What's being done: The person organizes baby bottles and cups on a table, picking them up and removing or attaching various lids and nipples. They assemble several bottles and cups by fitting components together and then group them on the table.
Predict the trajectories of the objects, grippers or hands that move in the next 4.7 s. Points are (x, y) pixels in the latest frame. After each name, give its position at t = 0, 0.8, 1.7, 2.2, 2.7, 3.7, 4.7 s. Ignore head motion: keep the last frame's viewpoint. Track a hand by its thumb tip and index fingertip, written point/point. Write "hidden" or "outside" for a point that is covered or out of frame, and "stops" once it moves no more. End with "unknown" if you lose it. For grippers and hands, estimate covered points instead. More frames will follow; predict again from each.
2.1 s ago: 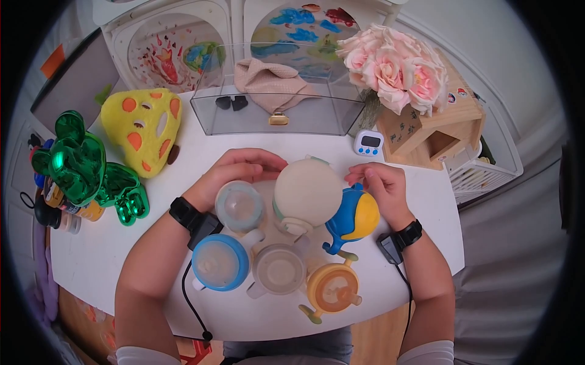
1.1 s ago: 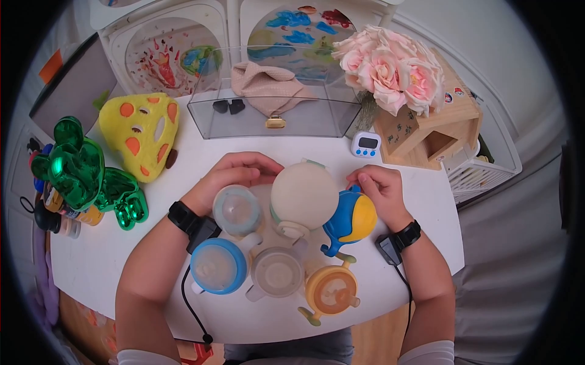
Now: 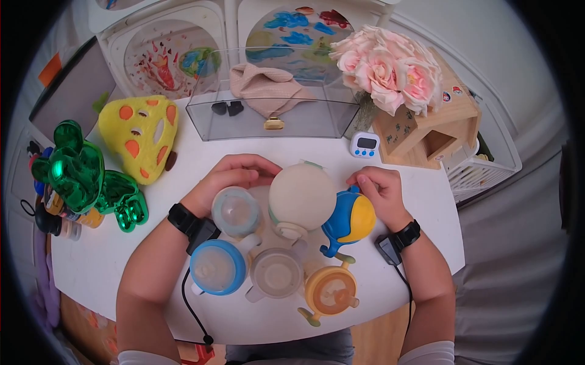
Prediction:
left hand: (257, 175)/(278, 170) (257, 175)/(277, 170) (260, 179)/(278, 175) (260, 181)/(280, 175) (261, 179)/(279, 175) (210, 140)/(242, 144) (196, 203)/(244, 198)
right hand: (358, 175)/(350, 182) (357, 176)/(350, 183) (358, 177)/(353, 185) (360, 176)/(355, 184) (361, 175)/(355, 184) (366, 173)/(357, 183) (388, 253)/(360, 162)

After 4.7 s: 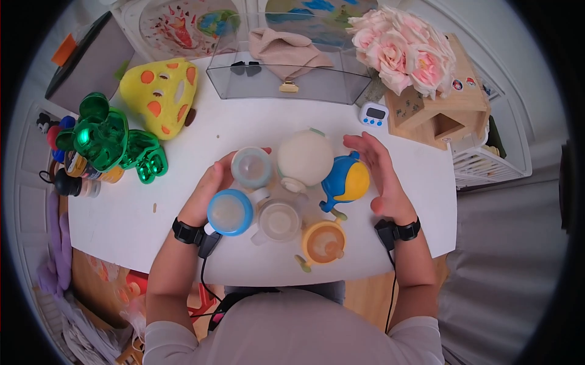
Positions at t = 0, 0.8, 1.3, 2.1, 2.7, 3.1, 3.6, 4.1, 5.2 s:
clear baby bottle body: (255, 172) (255, 172) (255, 172) (255, 172) (255, 172) (255, 172) (255, 172) (247, 194) (283, 123)
pale teal bottle collar with clear cap: (251, 166) (251, 166) (251, 166) (251, 166) (251, 166) (251, 166) (251, 166) (243, 190) (323, 117)
left hand: (215, 158)/(257, 154) (252, 112)/(288, 138) (250, 129)/(284, 155) (232, 138)/(272, 156) (234, 143)/(275, 161) (232, 143)/(273, 157) (224, 180)/(256, 157) (234, 219)/(261, 182) (277, 138)/(278, 109)
right hand: (375, 217)/(364, 132) (309, 254)/(366, 185) (307, 255)/(351, 180) (345, 224)/(346, 170) (335, 216)/(340, 162) (334, 213)/(339, 163) (374, 166)/(370, 143) (373, 165)/(366, 147) (338, 120)/(327, 113)

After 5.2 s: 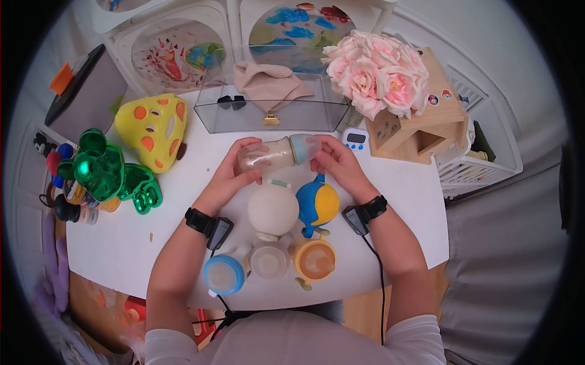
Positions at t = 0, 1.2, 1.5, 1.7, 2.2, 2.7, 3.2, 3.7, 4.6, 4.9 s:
clear baby bottle body: (267, 155) (277, 161) (270, 157) stops
left hand: (261, 171)/(261, 143) (261, 167)/(265, 156) (239, 146)/(261, 159) (241, 147)/(262, 148) (256, 160)/(265, 153) (250, 156)/(264, 150) (249, 155)/(264, 150) (244, 151)/(263, 145) (249, 156)/(264, 148) (250, 157)/(265, 148)
right hand: (318, 149)/(308, 142) (321, 147)/(322, 154) (314, 158)/(312, 146) (317, 156)/(311, 129) (318, 160)/(320, 135) (320, 164)/(318, 143) (325, 158)/(324, 139) (324, 162)/(321, 134) stops

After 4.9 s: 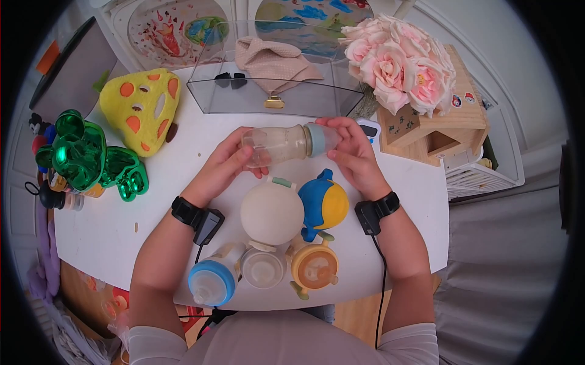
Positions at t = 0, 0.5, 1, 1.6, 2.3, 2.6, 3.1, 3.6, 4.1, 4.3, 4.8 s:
left hand: (248, 145)/(265, 134) (246, 141)/(265, 134) (241, 136)/(263, 135) (234, 129)/(263, 140) (242, 140)/(266, 140) (242, 142)/(266, 140) (243, 141)/(265, 138) (239, 137)/(264, 135) (236, 132)/(264, 138) stops
right hand: (330, 155)/(329, 124) (332, 159)/(335, 140) (335, 157)/(337, 141) (344, 151)/(343, 144) (342, 152)/(341, 145) (342, 151)/(340, 147) (343, 152)/(341, 146) (345, 150)/(344, 142) (349, 148)/(347, 139) (351, 147)/(347, 137) (342, 153)/(341, 142)

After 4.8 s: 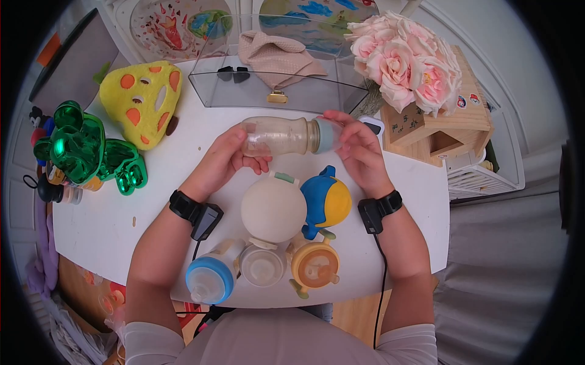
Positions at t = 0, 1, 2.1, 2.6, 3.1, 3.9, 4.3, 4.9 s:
right hand: (345, 150)/(345, 139) (338, 148)/(343, 125) (337, 148)/(346, 130) (336, 147)/(343, 123) (333, 151)/(342, 125) (366, 125)/(338, 125) (360, 125)/(345, 120) (339, 138)/(349, 107)

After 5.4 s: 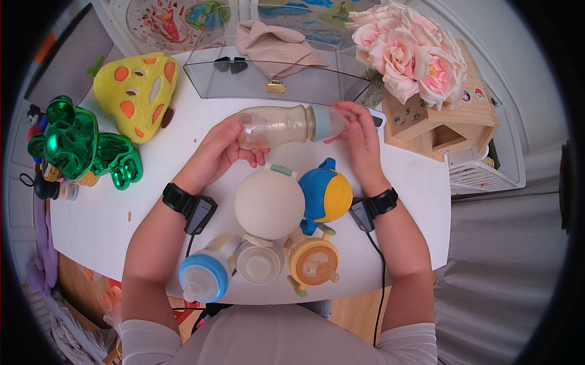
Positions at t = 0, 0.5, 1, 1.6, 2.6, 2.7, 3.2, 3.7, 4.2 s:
pale teal bottle collar with clear cap: (325, 122) (324, 119) (326, 124) (331, 120) (341, 115) (338, 115) (333, 117) (334, 126) (333, 128)
right hand: (343, 123)/(339, 104) (338, 132)/(341, 105) (332, 131)/(335, 106) (331, 138)/(344, 104) (332, 139)/(355, 103) (330, 140)/(353, 103) (327, 139)/(346, 101) (324, 143)/(332, 105) (319, 146)/(326, 107)

